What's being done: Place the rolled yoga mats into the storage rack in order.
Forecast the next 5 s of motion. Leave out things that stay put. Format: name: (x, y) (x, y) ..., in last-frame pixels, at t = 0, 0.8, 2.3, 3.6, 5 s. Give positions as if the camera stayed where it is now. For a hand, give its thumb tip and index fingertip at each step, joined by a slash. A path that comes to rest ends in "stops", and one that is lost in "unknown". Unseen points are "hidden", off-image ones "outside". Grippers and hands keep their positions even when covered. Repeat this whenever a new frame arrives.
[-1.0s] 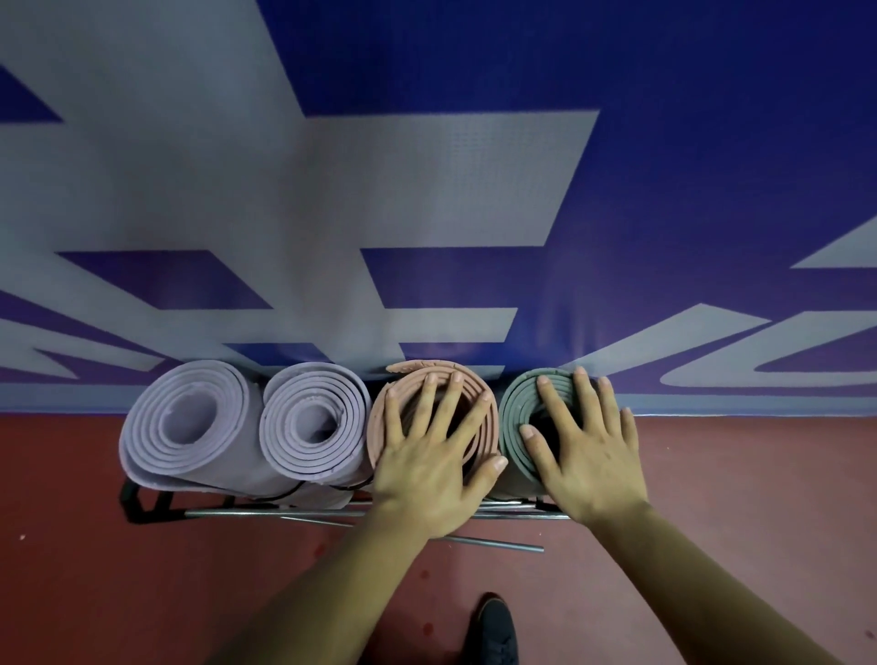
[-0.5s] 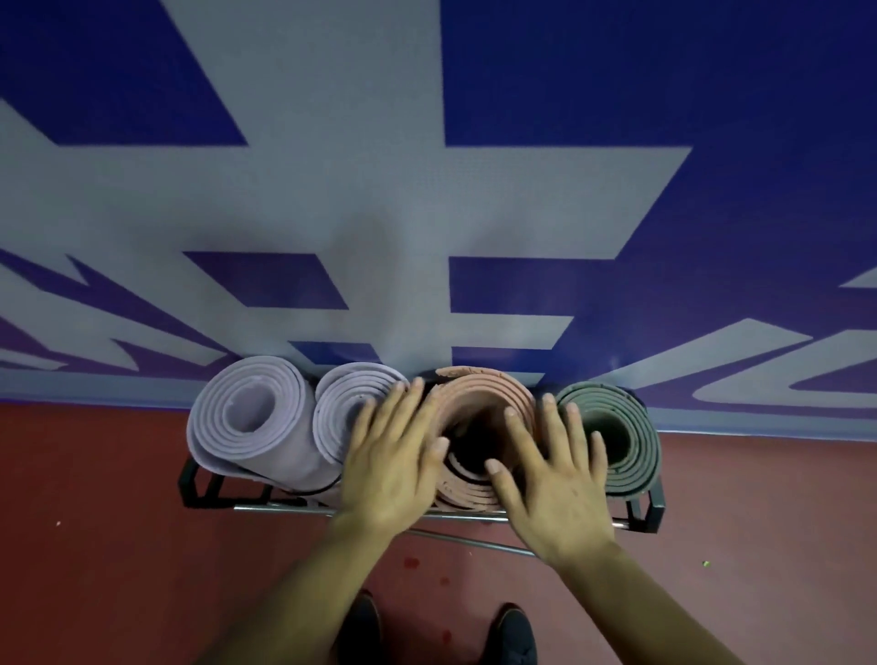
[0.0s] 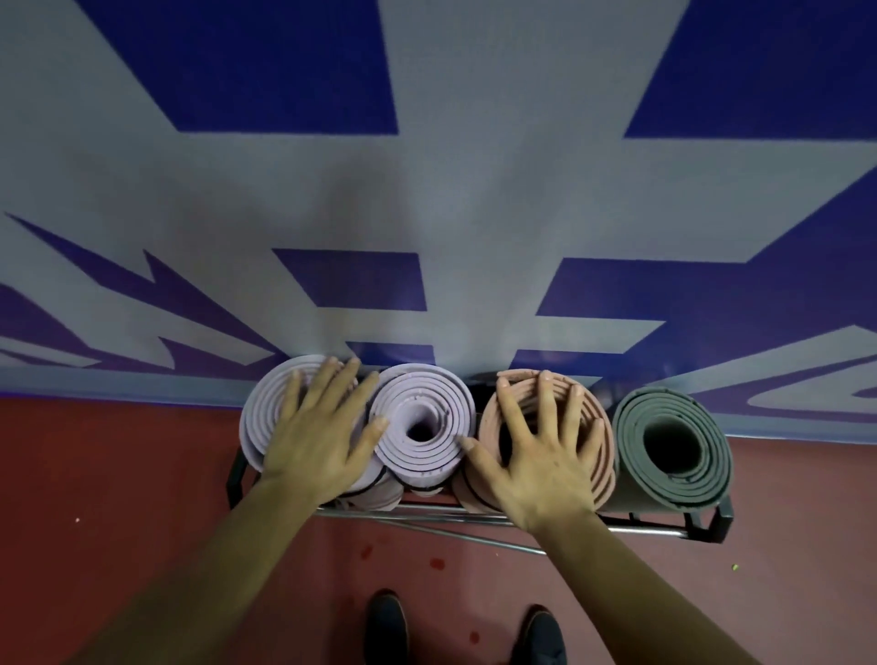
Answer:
rolled lavender yoga mat: (304, 420) (310, 418) (293, 420) (312, 419) (329, 417)
left hand: (384, 414)/(369, 380) (396, 419)/(393, 375) (270, 418)/(277, 376) (252, 433)/(252, 398) (373, 414)/(362, 373)
right hand: (469, 437)/(505, 378) (475, 438)/(507, 381) (322, 415)/(349, 382) (299, 423)/(337, 376) (391, 421)/(407, 383)

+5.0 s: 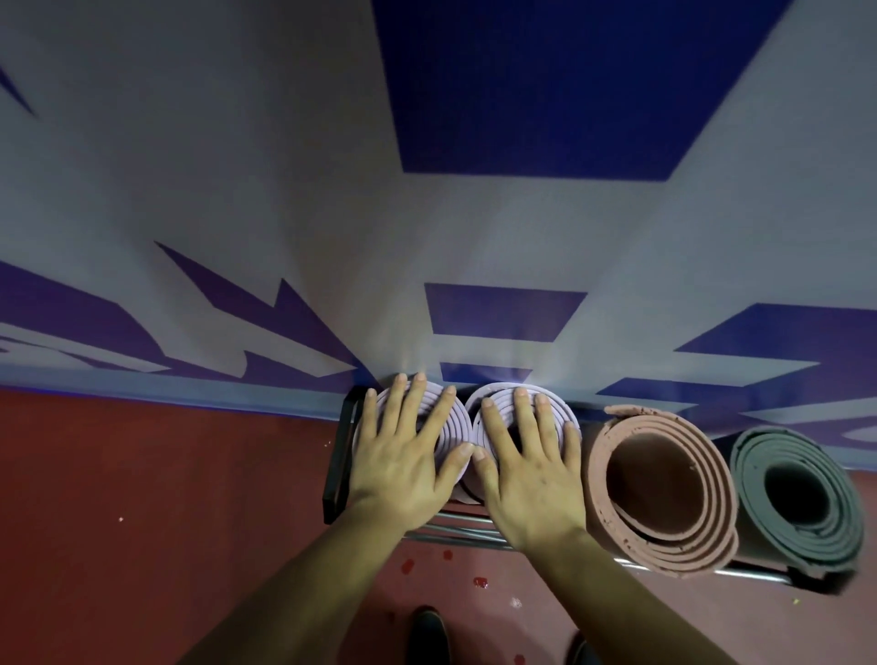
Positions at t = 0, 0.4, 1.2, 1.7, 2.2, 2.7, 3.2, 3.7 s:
left hand: (463, 439)/(443, 392) (517, 457)/(504, 411) (574, 462)/(563, 422) (629, 447)/(621, 405) (640, 457)/(609, 410) (637, 458)/(608, 420) (641, 477)/(615, 432) (640, 469)/(612, 428)
right hand: (480, 447)/(490, 405) (570, 477)/(572, 416) (605, 478)/(630, 414) (655, 465)/(665, 415) (658, 468)/(694, 419) (673, 466)/(702, 414) (678, 477)/(693, 427) (675, 470)/(685, 418)

